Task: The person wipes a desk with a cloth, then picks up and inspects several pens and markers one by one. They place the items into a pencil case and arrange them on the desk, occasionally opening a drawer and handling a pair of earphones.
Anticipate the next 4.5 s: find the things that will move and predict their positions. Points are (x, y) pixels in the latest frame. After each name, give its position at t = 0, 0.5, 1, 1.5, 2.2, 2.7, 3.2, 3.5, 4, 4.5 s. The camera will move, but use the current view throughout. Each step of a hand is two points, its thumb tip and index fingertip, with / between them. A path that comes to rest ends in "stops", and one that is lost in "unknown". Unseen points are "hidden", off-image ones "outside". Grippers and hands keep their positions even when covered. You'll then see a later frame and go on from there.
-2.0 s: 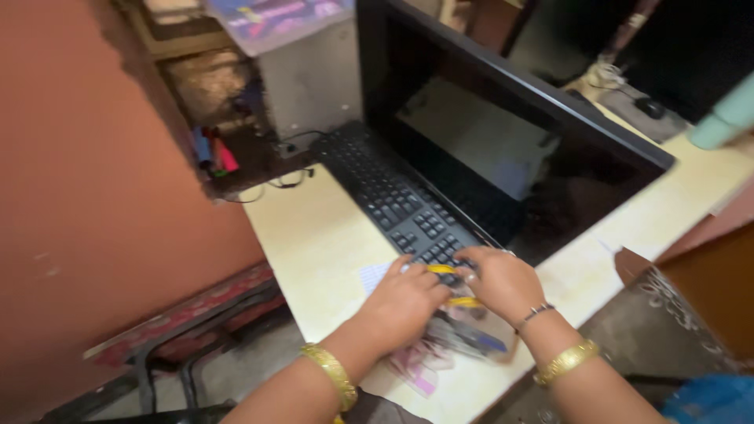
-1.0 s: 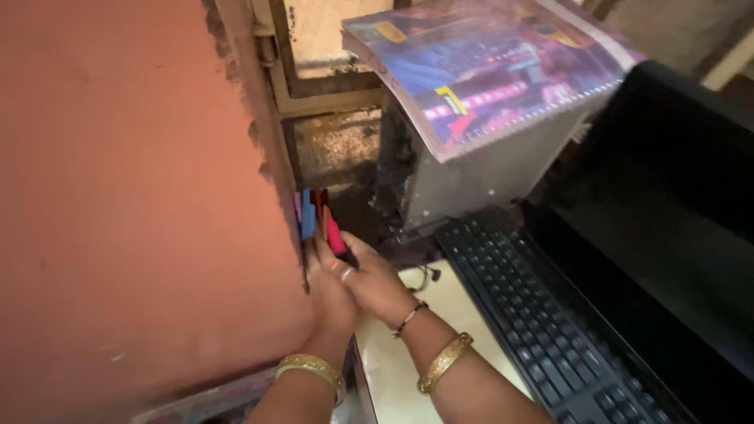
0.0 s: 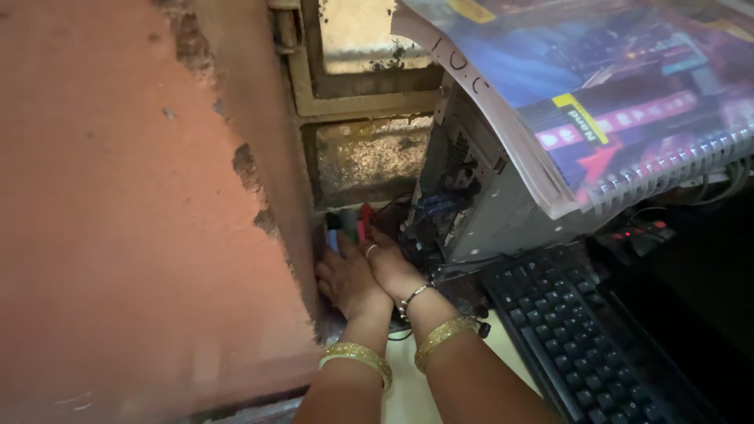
blue highlighter: (332, 233) (338, 228) (343, 221) (325, 256) outside outside outside stops
green highlighter: (353, 232) (353, 227) (353, 223) (336, 259) outside outside outside stops
green-capped pen: hidden hidden hidden (347, 247) outside outside outside stops
red pen: (364, 221) (365, 217) (371, 219) (360, 241) outside outside outside stops
left hand: (363, 250)/(341, 235) (360, 242)/(347, 226) (370, 248)/(359, 220) (370, 280)/(345, 247) outside outside outside outside outside outside
right hand: (365, 244)/(357, 231) (369, 246)/(363, 231) (375, 242)/(366, 226) (372, 277)/(355, 248) outside outside outside outside outside outside

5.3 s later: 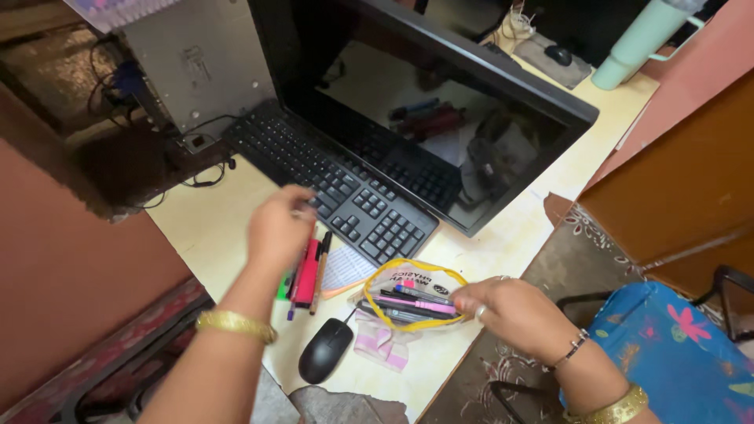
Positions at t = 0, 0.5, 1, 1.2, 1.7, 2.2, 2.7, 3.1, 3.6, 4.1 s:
clear pencil pouch with yellow zipper: (412, 299) (412, 302) (411, 295) (426, 291) (411, 298) (413, 301) (423, 300) (414, 298) stops
blue highlighter: (279, 246) (281, 244) (359, 203) (431, 282) (407, 302) stops
green highlighter: (284, 287) (284, 287) (284, 287) (284, 287) (284, 287) (284, 287) (284, 287) (290, 251) (366, 208) (430, 311)
green-capped pen: (290, 242) (290, 242) (290, 242) (290, 242) (290, 242) (319, 163) (377, 239) (420, 297) stops
left hand: (313, 211)/(311, 194) (294, 262)/(281, 257) (369, 233)/(372, 221) (427, 297)/(430, 280) (292, 247)/(277, 236) (325, 206)/(329, 193) (401, 296)/(404, 292) (293, 260)/(280, 245) (360, 214)/(355, 197) (342, 184)/(342, 166)
right hand: (462, 304)/(456, 299) (461, 310)/(451, 291) (456, 320)/(447, 303) (459, 321)/(454, 312) (459, 323)/(452, 311) (458, 325)/(454, 315) (463, 320)/(457, 308) stops

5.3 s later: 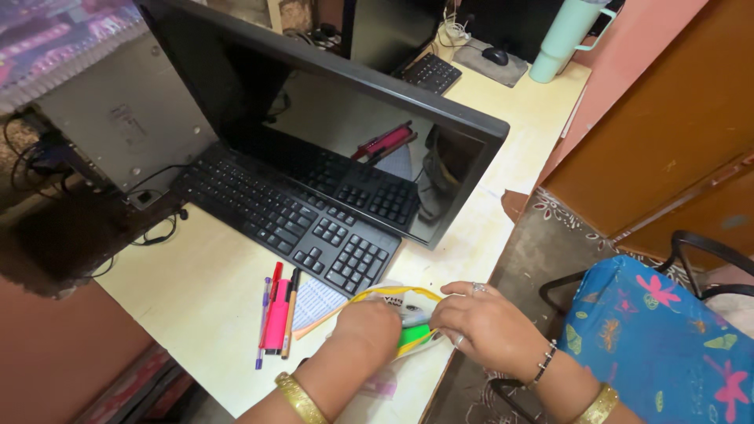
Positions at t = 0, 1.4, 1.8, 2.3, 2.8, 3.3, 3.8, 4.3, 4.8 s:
clear pencil pouch with yellow zipper: (406, 320) (391, 333) (389, 335) (397, 341) (391, 331) (386, 333) (407, 336) (396, 332) (426, 333)
pink highlighter: (277, 316) (277, 316) (277, 316) (277, 316) (277, 305) (277, 298) (393, 284) (386, 339) (386, 339)
red pen: (272, 297) (273, 287) (267, 286) (420, 278) (395, 340) (395, 340) (395, 340) hidden hidden
orange pen with black cap: (290, 313) (290, 313) (290, 313) (290, 313) (285, 300) (281, 288) (394, 322) (396, 346) (396, 346)
clear pen with blue ends: (263, 323) hidden hidden (409, 275) (383, 329) (383, 329) hidden hidden hidden
left hand: (388, 338)/(387, 325) (267, 295)/(260, 286) (256, 298)/(253, 296) (404, 297)/(410, 276) (319, 261)/(319, 243) (279, 316)/(270, 303) (411, 302)/(412, 288) (373, 280)/(377, 253) (305, 315)/(311, 296)
right hand: (448, 336)/(437, 328) (444, 341)/(440, 335) (447, 347)/(438, 338) (444, 343)/(436, 333) (453, 344)/(441, 333) (446, 344)/(438, 333) (454, 342)/(439, 329) (459, 342)/(446, 329) (485, 336)/(477, 319)

